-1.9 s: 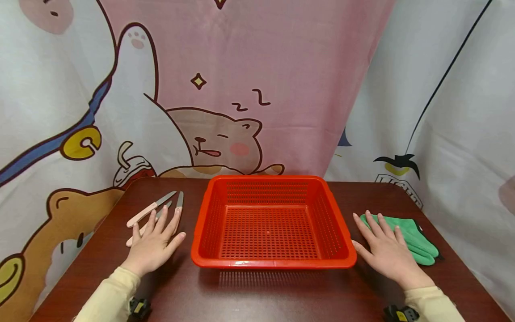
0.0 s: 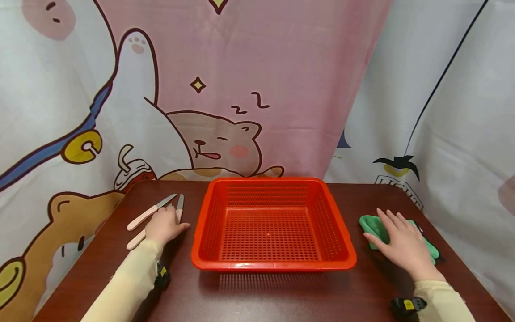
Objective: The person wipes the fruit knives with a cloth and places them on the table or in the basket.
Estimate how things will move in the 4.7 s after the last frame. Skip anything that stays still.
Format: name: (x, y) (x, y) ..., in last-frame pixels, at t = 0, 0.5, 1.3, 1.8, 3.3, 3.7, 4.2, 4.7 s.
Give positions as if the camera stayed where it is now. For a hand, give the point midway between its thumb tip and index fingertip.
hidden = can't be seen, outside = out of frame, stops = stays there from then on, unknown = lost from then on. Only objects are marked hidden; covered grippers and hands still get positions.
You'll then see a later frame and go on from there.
fruit knife with pale pink handle: (179, 212) (179, 212) (180, 212) (176, 207) (186, 191) (195, 192) (209, 190) (227, 189)
green cloth: (381, 229) (381, 229) (381, 229) (381, 229) (381, 234) (381, 231) hidden (337, 198)
left hand: (186, 222) (182, 220) (181, 224) (178, 219) (191, 202) (200, 201) (214, 200) (233, 199)

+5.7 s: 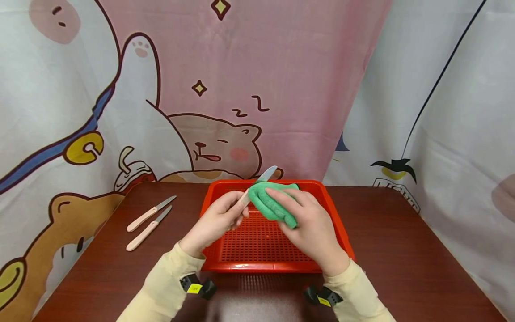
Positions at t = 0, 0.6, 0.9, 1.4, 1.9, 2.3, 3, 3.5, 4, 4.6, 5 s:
fruit knife with pale pink handle: (246, 196) (248, 202) (249, 202) (254, 200) (253, 201) (250, 202) (251, 201) (254, 205) (253, 212) (255, 212) (258, 208)
green cloth: (273, 201) (273, 201) (273, 202) (281, 196) (290, 190) (302, 189) (302, 197) (280, 209) (276, 213) (278, 211) (286, 206)
left hand: (254, 204) (259, 206) (260, 206) (259, 208) (259, 210) (256, 210) (258, 209) (263, 211) (265, 216) stops
right hand: (279, 204) (277, 204) (278, 203) (289, 198) (298, 192) (310, 190) (310, 200) (287, 213) (281, 216) (283, 214) (291, 208)

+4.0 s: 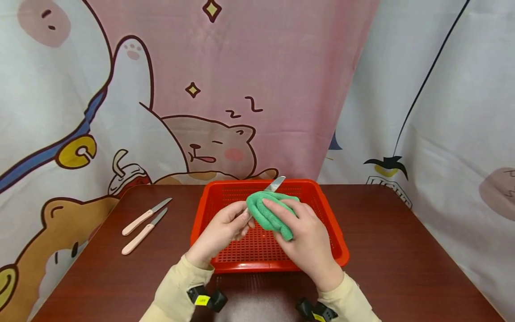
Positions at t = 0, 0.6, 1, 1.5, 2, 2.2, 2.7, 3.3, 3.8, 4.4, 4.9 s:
green cloth: (270, 212) (272, 211) (280, 205) (288, 200) (299, 197) (303, 195) (297, 199) (272, 213) (270, 216) (278, 211) (289, 204)
right hand: (276, 215) (277, 213) (286, 207) (296, 202) (305, 199) (309, 197) (303, 202) (277, 217) (274, 219) (283, 213) (295, 207)

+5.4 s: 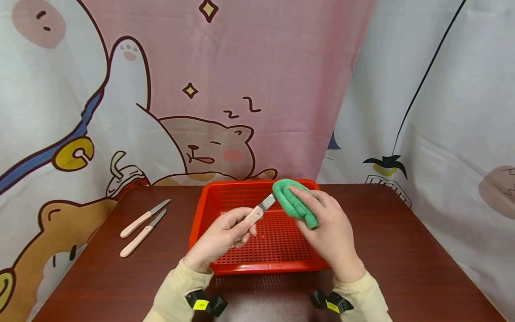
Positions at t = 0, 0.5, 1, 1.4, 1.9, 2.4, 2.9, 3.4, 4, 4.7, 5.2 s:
fruit knife with pale pink handle: (257, 212) (255, 212) (253, 203) (255, 201) (260, 203) (260, 204) (261, 203) (259, 203) (255, 198) (259, 202) (259, 203)
green cloth: (295, 201) (301, 199) (308, 196) (301, 201) (283, 209) (282, 209) (294, 204) (304, 199) (312, 197) (283, 211) (280, 212)
left hand: (264, 223) (262, 224) (256, 211) (252, 203) (258, 204) (259, 203) (258, 201) (256, 201) (252, 198) (257, 202) (259, 203)
right hand: (302, 204) (308, 201) (314, 198) (307, 203) (290, 212) (288, 212) (300, 207) (310, 203) (317, 200) (289, 214) (286, 216)

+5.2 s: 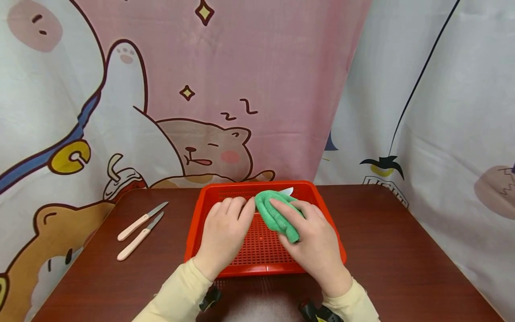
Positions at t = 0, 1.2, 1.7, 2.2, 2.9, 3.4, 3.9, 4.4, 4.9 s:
fruit knife with pale pink handle: (256, 204) (256, 204) (252, 203) (253, 199) (254, 202) (257, 203) (258, 203) (256, 200) (257, 191)
green cloth: (277, 213) (298, 202) (312, 197) (315, 199) (277, 214) (280, 212) (292, 207) (314, 202) (336, 198)
left hand: (256, 204) (253, 205) (250, 204) (250, 199) (254, 203) (257, 204) (255, 203) (253, 201) (255, 193)
right hand: (283, 217) (303, 204) (317, 197) (318, 200) (282, 218) (286, 214) (297, 210) (318, 202) (340, 196)

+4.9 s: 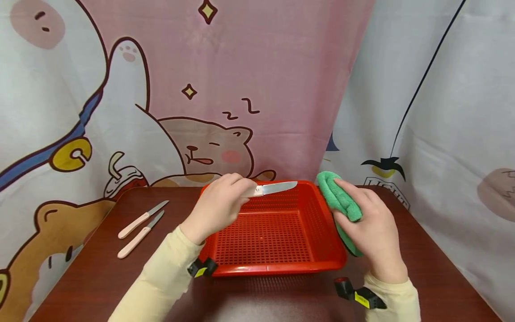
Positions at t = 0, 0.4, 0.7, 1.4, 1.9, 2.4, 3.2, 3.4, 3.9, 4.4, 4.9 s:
fruit knife with pale pink handle: (259, 191) (260, 186) (260, 189) (257, 210) (256, 213) stops
green cloth: (338, 199) (342, 201) (343, 201) (342, 201) (340, 201) (340, 201) (342, 201) (342, 201) (344, 202) (352, 205) (355, 208)
left hand: (256, 193) (260, 189) (261, 194) (259, 214) (256, 215) (262, 213) (259, 189) (246, 183) (194, 190) (168, 212) (154, 228)
right hand: (342, 196) (345, 198) (346, 197) (344, 198) (343, 198) (343, 198) (344, 197) (344, 197) (346, 199) (353, 202) (358, 206)

